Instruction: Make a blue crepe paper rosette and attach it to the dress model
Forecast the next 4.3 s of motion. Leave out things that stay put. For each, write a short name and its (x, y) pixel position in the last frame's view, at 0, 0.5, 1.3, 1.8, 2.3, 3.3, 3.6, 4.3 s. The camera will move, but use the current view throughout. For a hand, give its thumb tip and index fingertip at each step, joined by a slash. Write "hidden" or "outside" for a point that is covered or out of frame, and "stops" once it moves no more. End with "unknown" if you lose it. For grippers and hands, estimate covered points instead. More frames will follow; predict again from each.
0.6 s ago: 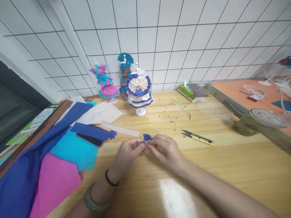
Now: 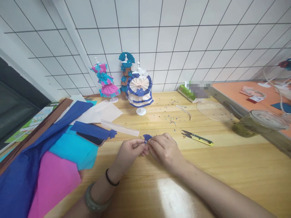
blue crepe paper rosette: (146, 140) (147, 140) (149, 141) (148, 145) (148, 147) (146, 145) (144, 147) (145, 143)
left hand: (148, 145)/(149, 148) (147, 145)/(148, 148) (147, 147)/(149, 149) (146, 148)/(150, 147) (144, 148)/(147, 150) (144, 148)/(147, 147) (144, 148)/(147, 148) (146, 145)/(144, 137)
right hand: (151, 146)/(149, 148) (151, 144)/(150, 147) (149, 147)/(149, 145) (151, 149)/(146, 137) (152, 143)/(150, 145) (151, 149)/(146, 142) (151, 147)/(147, 145) (152, 146)/(149, 146)

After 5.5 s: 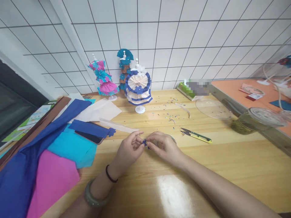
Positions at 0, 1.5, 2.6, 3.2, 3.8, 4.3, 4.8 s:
left hand: (144, 144)/(144, 133) (146, 143)/(142, 132) (141, 138)/(137, 128) (142, 139)/(138, 129) (144, 143)/(141, 131) (143, 140)/(139, 129) (143, 140)/(139, 130)
right hand: (150, 143)/(146, 143) (149, 143)/(150, 141) (147, 150)/(144, 137) (149, 149)/(142, 139) (152, 142)/(146, 134) (147, 144)/(147, 133) (151, 140)/(150, 131)

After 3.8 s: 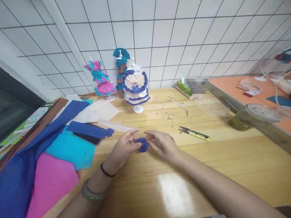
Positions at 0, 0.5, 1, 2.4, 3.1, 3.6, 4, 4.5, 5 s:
blue crepe paper rosette: (142, 145) (141, 142) (141, 141) (139, 139) (142, 141) (142, 140) (144, 140) stops
right hand: (150, 142)/(144, 134) (145, 144)/(145, 133) (149, 140)/(148, 130) (152, 136)/(149, 129) (146, 142)/(145, 136) (148, 139)/(147, 131) (148, 140)/(147, 130) stops

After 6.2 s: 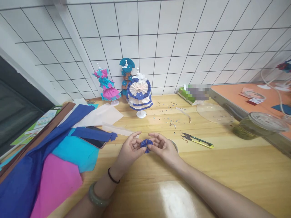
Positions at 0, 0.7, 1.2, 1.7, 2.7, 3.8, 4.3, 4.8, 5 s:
left hand: (147, 148)/(141, 133) (147, 148)/(141, 133) (147, 148)/(142, 133) (144, 145)/(139, 132) (145, 145)/(141, 134) (143, 144)/(140, 133) (142, 143)/(140, 133) (147, 148)/(143, 135) (146, 147)/(142, 134)
right hand: (149, 145)/(150, 136) (149, 144)/(150, 135) (149, 144)/(149, 137) (149, 144)/(149, 137) (149, 145)/(149, 138) (149, 148)/(147, 138) (148, 150)/(145, 140) (148, 146)/(148, 137) (149, 146)/(148, 138)

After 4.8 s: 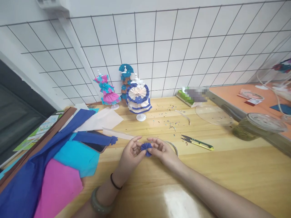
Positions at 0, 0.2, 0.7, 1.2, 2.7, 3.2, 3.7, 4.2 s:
blue crepe paper rosette: (146, 149) (146, 149) (150, 143) (158, 133) (160, 132) (160, 132) (164, 130) (163, 129)
left hand: (147, 151)/(142, 138) (146, 150)/(142, 137) (145, 149)/(141, 137) (136, 139)/(138, 142) (132, 137)/(128, 147) (147, 121)/(146, 119) (148, 112)/(147, 114) (146, 108)/(146, 112)
right hand: (148, 149)/(148, 140) (148, 149)/(148, 141) (152, 144)/(152, 135) (159, 134)/(161, 127) (160, 132)/(161, 125) (162, 131)/(162, 125) (165, 129)/(164, 124) (165, 129)/(164, 124)

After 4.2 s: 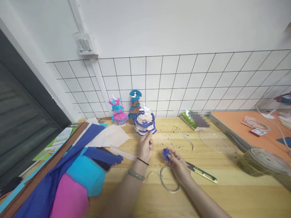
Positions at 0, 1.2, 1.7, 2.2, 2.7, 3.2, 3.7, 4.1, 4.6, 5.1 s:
left hand: (152, 133)/(152, 135) (150, 131)/(148, 136) (151, 132)/(150, 139) (154, 134)/(152, 137) (155, 137)/(155, 143) (153, 136)/(151, 137) (153, 136)/(152, 134) (153, 136)/(151, 136) stops

